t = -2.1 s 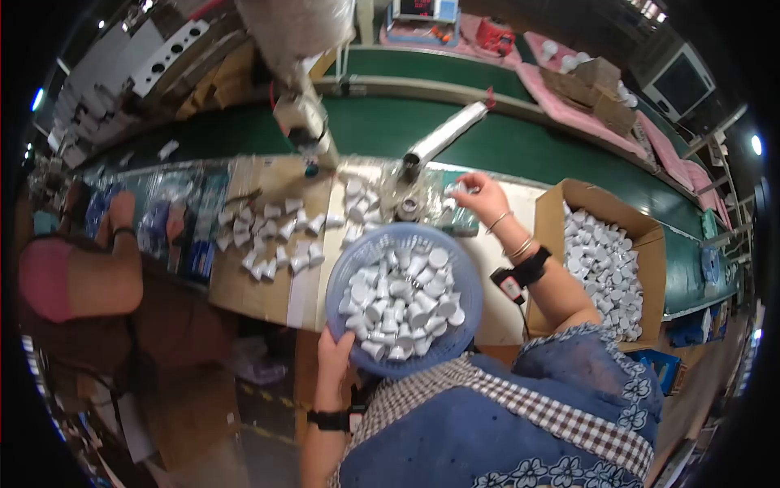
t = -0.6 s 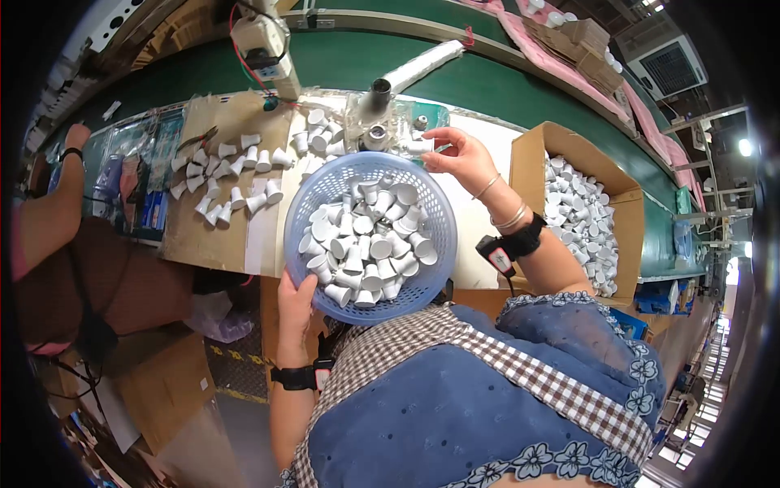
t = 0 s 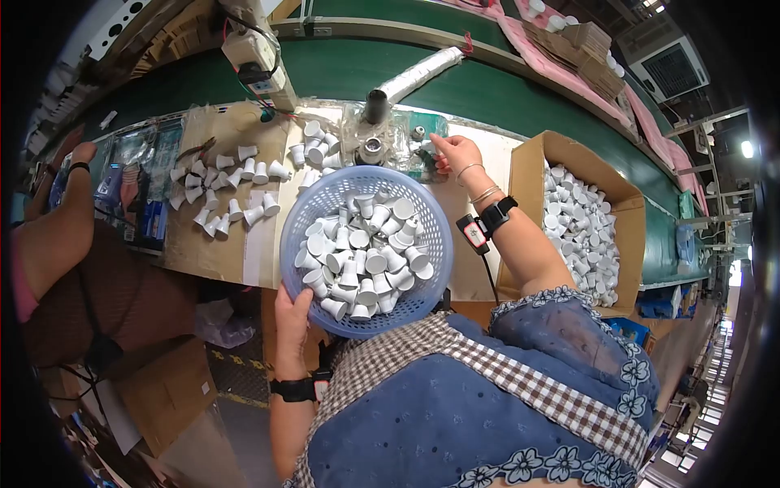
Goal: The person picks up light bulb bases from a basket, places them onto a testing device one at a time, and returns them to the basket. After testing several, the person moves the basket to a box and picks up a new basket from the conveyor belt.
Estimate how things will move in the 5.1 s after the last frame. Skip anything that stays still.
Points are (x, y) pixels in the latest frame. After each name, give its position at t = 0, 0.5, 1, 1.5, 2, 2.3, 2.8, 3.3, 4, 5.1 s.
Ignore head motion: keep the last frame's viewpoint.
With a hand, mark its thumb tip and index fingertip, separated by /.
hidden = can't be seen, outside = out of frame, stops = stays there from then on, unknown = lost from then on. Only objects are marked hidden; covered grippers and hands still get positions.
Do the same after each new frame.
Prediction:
small white light bulb: (429, 148) (434, 145) (432, 146) (397, 115) hidden hidden hidden hidden hidden hidden
small white light bulb: hidden hidden hidden hidden hidden (330, 226) (335, 202) (435, 147) (439, 138) (298, 134)
right hand: (431, 135)/(436, 149) (428, 134)/(438, 146) (431, 130)/(437, 144) (389, 111)/(391, 123) (342, 209)/(335, 205) (339, 233)/(334, 222) (338, 210)/(337, 199) (433, 152)/(440, 142) (422, 146)/(435, 140) (308, 146)/(305, 143)

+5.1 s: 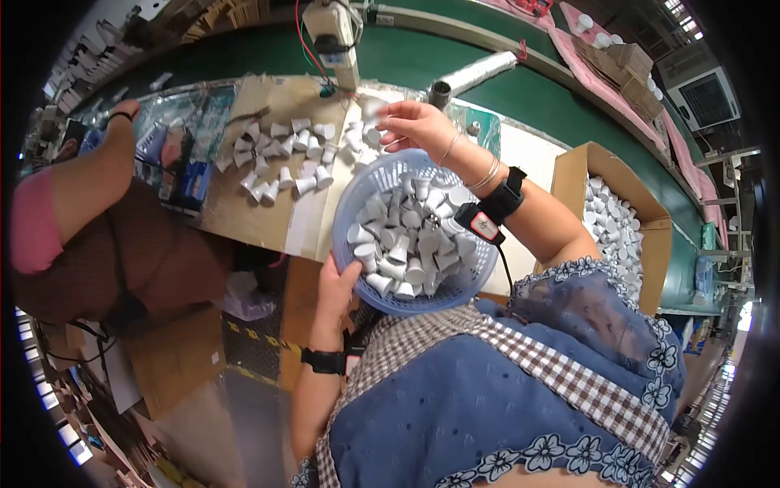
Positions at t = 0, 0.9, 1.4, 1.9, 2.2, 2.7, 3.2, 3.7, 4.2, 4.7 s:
small white light bulb: hidden hidden (489, 147) (482, 139) (495, 134) (497, 134) (427, 112) hidden hidden hidden
small white light bulb: hidden hidden hidden hidden hidden hidden hidden hidden (416, 178) (493, 143)
right hand: (382, 120)/(377, 118) (429, 247)/(429, 234) (492, 152)/(491, 141) (477, 143)/(483, 135) (478, 136)/(486, 137) (484, 130)/(486, 135) (429, 117)/(427, 103) (408, 198)/(401, 191) (423, 186)/(411, 165) (488, 138)/(492, 135)

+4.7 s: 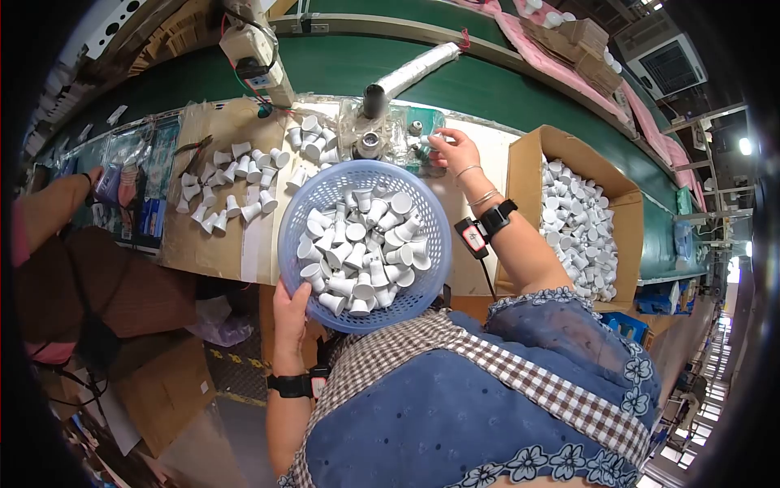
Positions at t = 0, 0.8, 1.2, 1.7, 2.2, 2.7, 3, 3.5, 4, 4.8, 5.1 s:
small white light bulb: (436, 142) (431, 135) (432, 136) (431, 135) (430, 138) (430, 140) (431, 135) (426, 122) (299, 172) hidden hidden
right hand: (429, 137)/(434, 133) (422, 130)/(433, 135) (422, 133)/(434, 131) (431, 143)/(432, 132) (436, 141)/(427, 136) (429, 145)/(423, 137) (427, 145)/(423, 138) (426, 133)/(428, 117) (308, 170)/(301, 162) (368, 209)/(353, 194) (394, 187)/(380, 176)

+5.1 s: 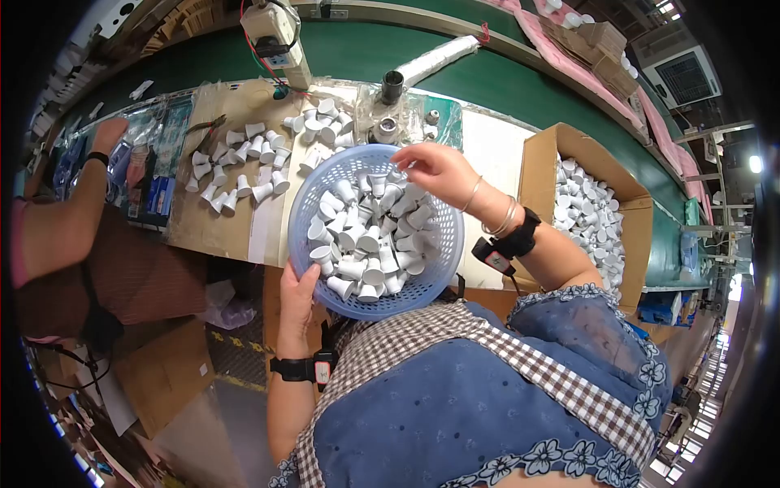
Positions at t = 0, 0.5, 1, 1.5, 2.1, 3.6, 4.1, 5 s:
small white light bulb: hidden hidden hidden (415, 154) (444, 129) (434, 113) (322, 138) hidden
left hand: (317, 265)/(312, 246) (316, 265)/(310, 245) (318, 265)/(312, 247) (318, 267)/(313, 246) (316, 265)/(311, 247) (316, 267)/(311, 247) (316, 266)/(312, 251) (196, 444)/(180, 415)
right hand: (411, 172)/(398, 161) (355, 201)/(347, 194) (367, 215)/(362, 209) (421, 159)/(410, 140) (447, 138)/(450, 124) (434, 124)/(436, 107) (337, 153)/(335, 150) (530, 334)/(524, 326)

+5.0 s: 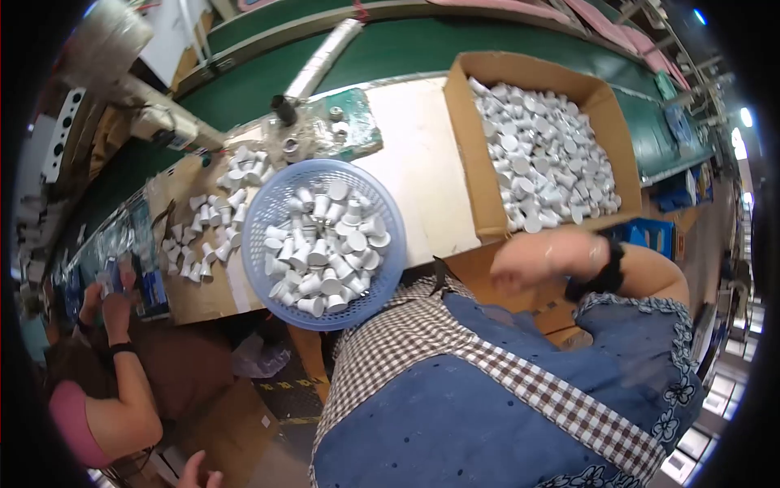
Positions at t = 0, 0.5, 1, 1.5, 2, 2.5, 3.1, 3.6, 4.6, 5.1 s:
small white light bulb: hidden hidden hidden hidden (340, 141) (350, 119) (347, 113) (344, 116) hidden hidden
left hand: (218, 476)/(204, 456) (196, 474)/(186, 438) (129, 294)/(151, 294) (265, 304)/(245, 292) (261, 281)/(248, 270) stops
right hand: (510, 287)/(503, 280) (650, 345)/(645, 301) (283, 175)/(274, 157) (341, 196)/(336, 193) (346, 144)/(341, 128) (349, 123)/(350, 113) (335, 122)/(345, 113) (339, 117)/(345, 108) (306, 204)/(296, 200) (304, 201)/(297, 198)

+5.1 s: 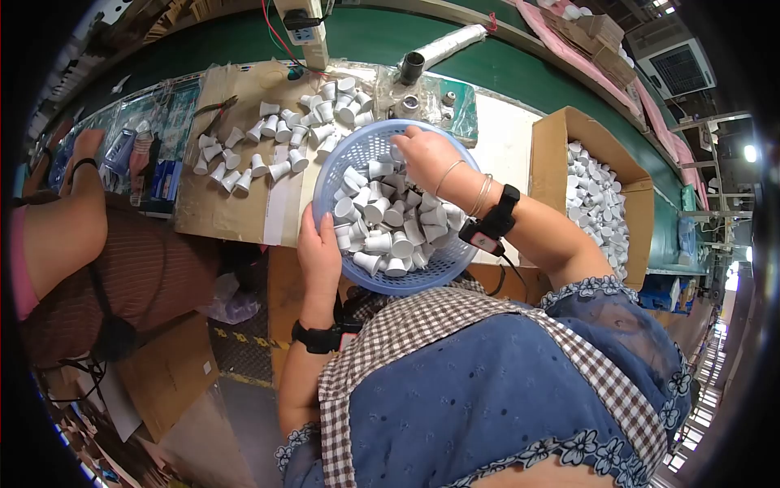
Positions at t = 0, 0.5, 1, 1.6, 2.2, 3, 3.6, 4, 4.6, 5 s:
small white light bulb: hidden (390, 174) (474, 109) (469, 104) (468, 105) hidden hidden hidden hidden hidden
small white light bulb: hidden hidden hidden hidden hidden (377, 169) (454, 98) (463, 108) stops
right hand: (410, 159)/(403, 153) (402, 180)/(393, 169) (471, 113)/(479, 105) (457, 108)/(465, 102) (463, 107)/(470, 100) (389, 170)/(378, 161) (448, 110)/(441, 93) (462, 112)/(463, 100) (462, 113)/(461, 102) (459, 105)/(461, 101)

